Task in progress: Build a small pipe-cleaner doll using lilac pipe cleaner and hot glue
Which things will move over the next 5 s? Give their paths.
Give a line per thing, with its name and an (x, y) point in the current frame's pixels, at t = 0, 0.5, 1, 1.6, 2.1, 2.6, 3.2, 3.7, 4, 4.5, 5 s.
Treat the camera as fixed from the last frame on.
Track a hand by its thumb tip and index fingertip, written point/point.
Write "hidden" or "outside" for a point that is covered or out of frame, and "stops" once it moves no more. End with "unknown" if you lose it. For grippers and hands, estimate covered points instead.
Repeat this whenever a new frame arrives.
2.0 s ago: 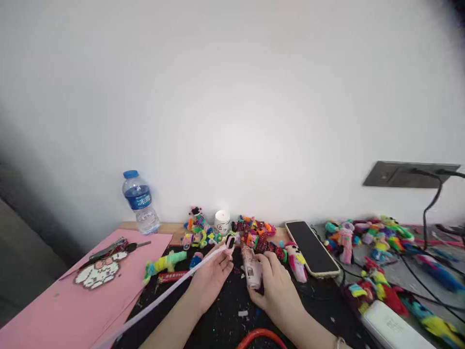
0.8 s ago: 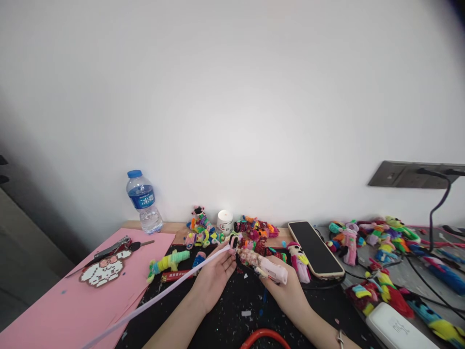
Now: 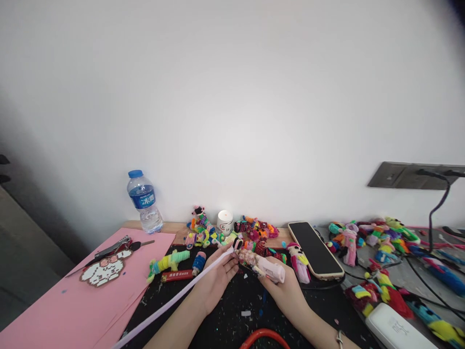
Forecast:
small doll piece with long lilac pipe cleaner: (233, 248) (233, 248) (232, 248) (231, 249) (230, 250) (228, 247) (225, 245) (235, 253) (233, 252) (235, 262) (238, 266)
pale pink hot glue gun: (263, 266) (262, 266) (262, 266) (261, 266) (259, 267) (263, 264) (249, 279) (252, 292) stops
left hand: (232, 252)/(233, 242) (231, 252)/(232, 241) (230, 252)/(230, 243) (230, 253)/(231, 242) (230, 252)/(231, 243) (228, 249)/(225, 240) (224, 244)/(222, 238) (236, 252)/(235, 245) (232, 248)/(231, 242) (233, 252)/(233, 245) (237, 257)/(240, 251)
right hand: (261, 274)/(258, 274) (261, 274)/(258, 273) (261, 273)/(258, 274) (261, 274)/(257, 273) (260, 276)/(256, 276) (263, 270)/(258, 265) (270, 290)/(254, 265) (252, 308)/(239, 294) (259, 290)/(245, 278) (268, 283)/(256, 285) (272, 276)/(263, 281)

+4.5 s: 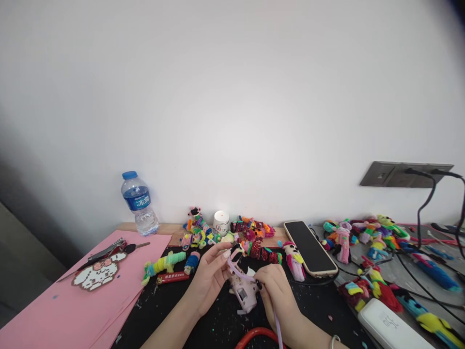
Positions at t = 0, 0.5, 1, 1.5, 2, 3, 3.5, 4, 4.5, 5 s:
small doll piece with long lilac pipe cleaner: (232, 263) (235, 266) (236, 264) (226, 255) (217, 256) (244, 274) (245, 274) (245, 274) (246, 273) (246, 277)
left hand: (229, 253)/(230, 245) (233, 258)/(236, 251) (238, 265)/(236, 249) (228, 255)/(225, 240) (218, 254)/(218, 249) (246, 283)/(244, 265) (248, 282)/(243, 266) (248, 281)/(246, 266) (249, 281)/(247, 269) (248, 283)/(246, 271)
right hand: (264, 282)/(252, 285) (268, 276)/(259, 281) (266, 277)/(262, 286) (259, 289)/(253, 279) (256, 270)/(251, 268) (258, 289)/(250, 292) (259, 287)/(249, 288) (256, 287)/(249, 292) (254, 288)/(241, 280) (253, 289)/(242, 290)

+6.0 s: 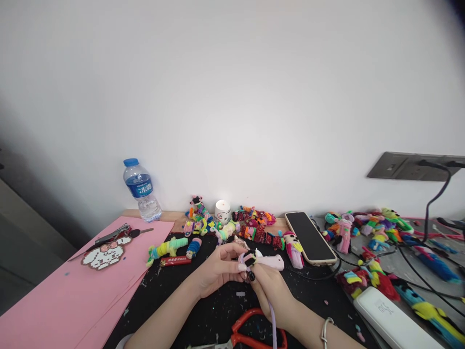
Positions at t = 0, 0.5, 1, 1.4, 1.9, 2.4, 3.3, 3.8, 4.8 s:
small doll piece with long lilac pipe cleaner: (245, 262) (245, 261) (245, 261) (245, 261) (245, 261) (245, 262) (245, 261) (246, 258) (221, 231)
left hand: (246, 268)/(246, 256) (247, 267)/(246, 257) (246, 269)/(245, 258) (247, 269)/(246, 258) (247, 269)/(245, 258) (247, 268)/(246, 257) (246, 269)/(246, 257) (248, 264)/(246, 252) (219, 230)/(217, 226)
right hand: (252, 276)/(245, 280) (251, 277)/(245, 279) (252, 278)/(245, 282) (251, 278)/(243, 281) (252, 277)/(245, 282) (252, 278)/(245, 283) (252, 279)/(245, 282) (253, 276)/(249, 282) (262, 268)/(249, 255)

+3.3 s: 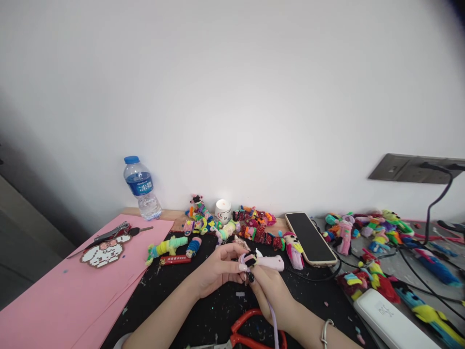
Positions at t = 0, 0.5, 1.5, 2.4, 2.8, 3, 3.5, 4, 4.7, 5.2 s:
small doll piece with long lilac pipe cleaner: (246, 262) (247, 258) (221, 231) (220, 232) (218, 228) (217, 229) (217, 229) (225, 234) (231, 240) (231, 239)
pale pink hot glue gun: (266, 262) (266, 262) (266, 262) (266, 262) (246, 264) (246, 264) (254, 259) (259, 267) (261, 265) (260, 263)
left hand: (247, 270)/(247, 257) (249, 265)/(246, 253) (219, 230)/(217, 225) (219, 229)/(218, 229) (217, 228)/(217, 229) (216, 229)/(216, 229) (218, 229)/(218, 230) (225, 235)/(224, 229) (230, 239)/(233, 229) (231, 240)/(232, 229)
right hand: (252, 280)/(245, 283) (252, 277)/(249, 283) (262, 269)/(249, 255) (263, 271)/(252, 255) (264, 273)/(248, 255) (264, 274)/(248, 253) (257, 267)/(252, 251) (254, 268)/(252, 262) (254, 266)/(258, 270) (256, 266)/(261, 271)

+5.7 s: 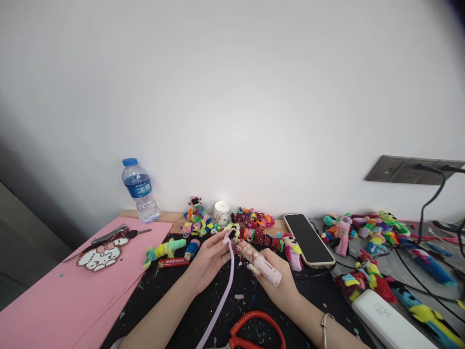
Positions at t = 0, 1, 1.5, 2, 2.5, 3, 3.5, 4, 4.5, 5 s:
small doll piece with long lilac pipe cleaner: (228, 239) (228, 239) (227, 239) (227, 238) (228, 238) (228, 238) (229, 239) (226, 235) (230, 239) (241, 252)
pale pink hot glue gun: (259, 263) (260, 262) (260, 262) (260, 262) (260, 262) (259, 261) (259, 263) (251, 256) (244, 265) (244, 276)
left hand: (228, 241)/(230, 230) (227, 239)/(228, 229) (228, 238)/(228, 229) (228, 239)/(228, 229) (227, 238)/(228, 230) (228, 239)/(228, 231) (227, 238)/(228, 230) (223, 234)/(223, 228) (228, 237)/(229, 231) (241, 254)/(242, 244)
right hand: (254, 265)/(260, 270) (254, 264)/(260, 271) (253, 264)/(260, 270) (253, 264)/(260, 270) (254, 265)/(259, 270) (254, 265)/(259, 269) (254, 265)/(259, 269) (257, 264)/(253, 252) (260, 275)/(250, 251) (259, 276)/(259, 280)

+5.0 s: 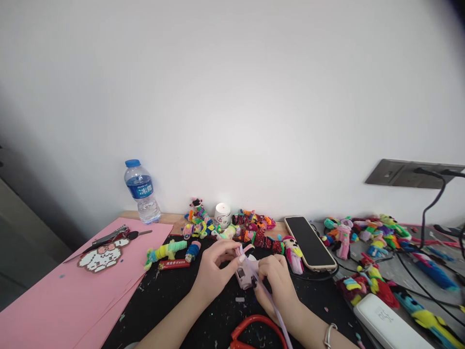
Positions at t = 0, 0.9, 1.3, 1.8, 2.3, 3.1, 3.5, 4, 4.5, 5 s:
small doll piece with long lilac pipe cleaner: (242, 255) (247, 260) (247, 261) (248, 260) (249, 261) (250, 263) stops
left hand: (242, 257)/(243, 247) (244, 260)/(244, 254) (245, 256)/(245, 254) (246, 258)/(247, 253) (251, 266)/(248, 257) (252, 266)/(250, 260) (253, 270)/(248, 261) (252, 268)/(249, 260) (252, 270)/(248, 260) (254, 272)/(251, 263)
right hand: (260, 280)/(260, 283) (268, 265)/(264, 272) (264, 268)/(261, 278) (263, 270)/(261, 282) (262, 272)/(259, 282) (259, 276)/(253, 280) (258, 278)/(253, 287) (257, 276)/(252, 285) (257, 276)/(253, 286) (258, 280)/(258, 295)

